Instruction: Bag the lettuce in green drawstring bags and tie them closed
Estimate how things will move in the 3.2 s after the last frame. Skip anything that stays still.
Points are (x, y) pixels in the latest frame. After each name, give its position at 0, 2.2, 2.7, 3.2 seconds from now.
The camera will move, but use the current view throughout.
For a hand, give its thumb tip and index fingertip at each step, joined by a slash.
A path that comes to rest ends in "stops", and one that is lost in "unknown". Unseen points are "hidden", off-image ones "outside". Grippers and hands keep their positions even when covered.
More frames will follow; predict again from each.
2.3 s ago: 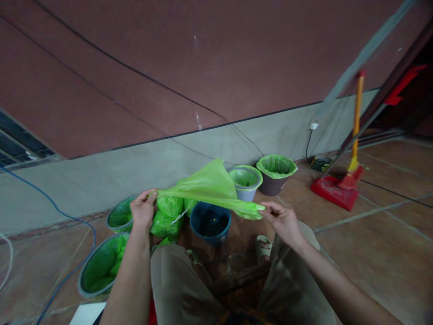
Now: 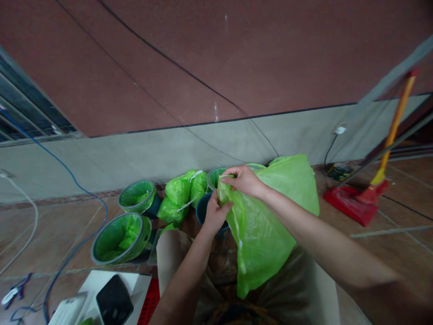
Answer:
green drawstring bag: (267, 221) (254, 191) (253, 199) (257, 194)
left hand: (231, 202)/(226, 190) (206, 215)/(205, 214) unknown
right hand: (220, 180)/(220, 181) (272, 146)/(276, 152) (287, 162)/(289, 168) (300, 149)/(305, 154)

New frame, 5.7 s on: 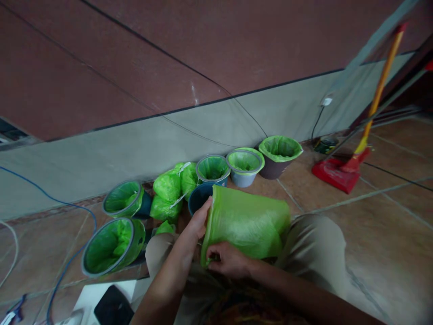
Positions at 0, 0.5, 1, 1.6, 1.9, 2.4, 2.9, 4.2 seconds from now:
green drawstring bag: (245, 224) (214, 207) (206, 214) (214, 213) (215, 208) (210, 209) (188, 213) (216, 205)
right hand: (210, 268)/(207, 266) (261, 197)/(266, 193) (245, 189)/(247, 190) (264, 199)/(257, 182) (267, 197)/(259, 195) (260, 178)/(259, 180) (223, 191)/(222, 192) (223, 200)/(225, 199)

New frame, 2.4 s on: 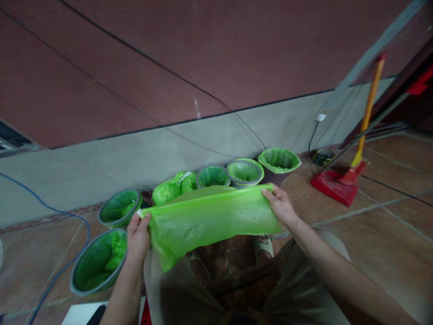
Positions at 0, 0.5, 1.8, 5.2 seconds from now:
green drawstring bag: (211, 221) (188, 225) (216, 217) (214, 215)
left hand: (150, 213)/(149, 214) (142, 215)/(139, 216) (202, 217)/(206, 216) (187, 210)/(187, 207)
right hand: (261, 190)/(260, 192) (223, 202)/(223, 203) (224, 211)/(225, 210) (224, 197)/(223, 195)

